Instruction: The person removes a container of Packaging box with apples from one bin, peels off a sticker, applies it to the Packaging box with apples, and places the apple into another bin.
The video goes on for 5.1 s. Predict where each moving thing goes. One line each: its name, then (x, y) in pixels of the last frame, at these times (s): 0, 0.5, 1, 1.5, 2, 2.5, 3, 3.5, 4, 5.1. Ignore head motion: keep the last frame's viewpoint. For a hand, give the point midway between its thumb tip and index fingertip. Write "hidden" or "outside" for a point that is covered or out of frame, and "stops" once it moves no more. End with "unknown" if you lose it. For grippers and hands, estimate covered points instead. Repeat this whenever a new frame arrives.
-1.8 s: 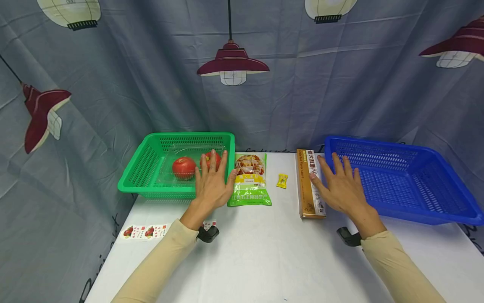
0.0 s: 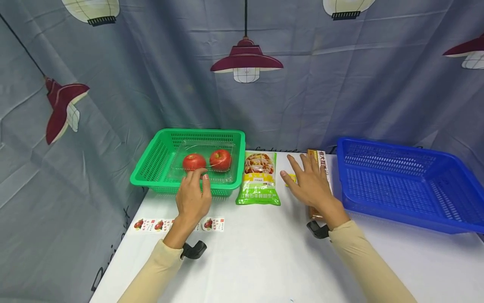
left hand: (212, 173) (205, 182) (199, 189) stops

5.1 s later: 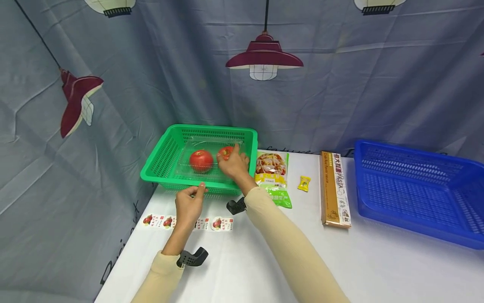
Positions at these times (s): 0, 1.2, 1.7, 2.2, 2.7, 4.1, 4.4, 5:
clear plastic box with two apples: (213, 157) (209, 158) (209, 158) (209, 158) (207, 154) (219, 152) (226, 154) (239, 158)
right hand: (233, 148) (234, 152) (236, 153) (236, 152) (235, 147) (255, 142) (264, 144) (278, 150)

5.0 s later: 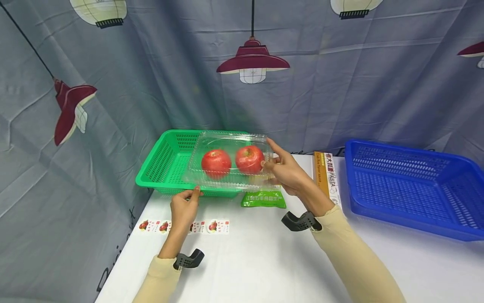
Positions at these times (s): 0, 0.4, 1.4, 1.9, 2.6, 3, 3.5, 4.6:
clear plastic box with two apples: (231, 160) (240, 168) (273, 185) (282, 199) (281, 223) (282, 232) (283, 235) (284, 238)
right hand: (269, 150) (281, 159) (319, 179) (329, 192) (327, 215) (326, 223) (326, 227) (326, 230)

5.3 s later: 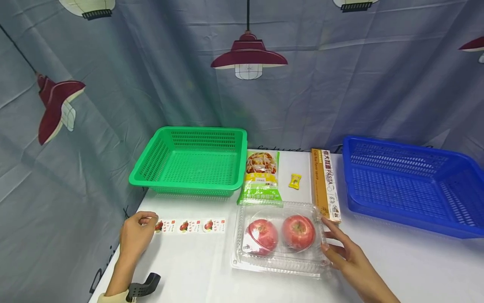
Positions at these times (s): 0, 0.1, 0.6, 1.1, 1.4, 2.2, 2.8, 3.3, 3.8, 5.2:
white strip of fruit stickers: (179, 226) (179, 226) (179, 226) (180, 225) (181, 227) (180, 240) (190, 244) (195, 236) (200, 233) (226, 234)
single fruit label sticker: (142, 226) (142, 226) (142, 226) (145, 225) (151, 224) (152, 221) (160, 226) (166, 209) (175, 199) (232, 205)
left hand: (158, 216) (153, 219) (143, 226) (147, 227) (155, 224) (153, 217) (151, 212) (160, 203) (171, 195) (235, 200)
right hand: (327, 232) (327, 233) (328, 234) (328, 235) (328, 235) (327, 234) (328, 235) (327, 236) (332, 235) (311, 224)

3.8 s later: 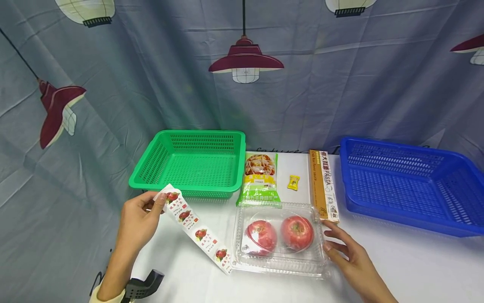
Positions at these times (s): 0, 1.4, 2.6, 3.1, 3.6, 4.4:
white strip of fruit stickers: (197, 230) (223, 229) (252, 240) (252, 242) (254, 242) (256, 244)
single fruit label sticker: (174, 200) (230, 204) (263, 225) (264, 227) (266, 232) (268, 235)
left hand: (170, 197) (232, 200) (271, 219) (263, 221) (271, 225) (273, 225)
right hand: (329, 234) (308, 224) (282, 223) (283, 223) (280, 218) (279, 222)

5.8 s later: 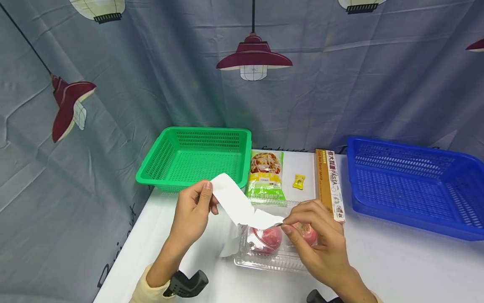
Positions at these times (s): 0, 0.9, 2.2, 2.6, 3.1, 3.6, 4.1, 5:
white strip of fruit stickers: (237, 212) (254, 229) (178, 221) (179, 229) stops
single fruit label sticker: (268, 220) (270, 218) (286, 203) (287, 214) (286, 218) (287, 223) (285, 226) (285, 229)
left hand: (220, 193) (264, 228) (168, 211) (164, 220) (160, 227) (198, 218) (244, 218) (253, 221)
right hand: (290, 225) (290, 204) (300, 206) (298, 204) (296, 207) (296, 212) (294, 215) (292, 219)

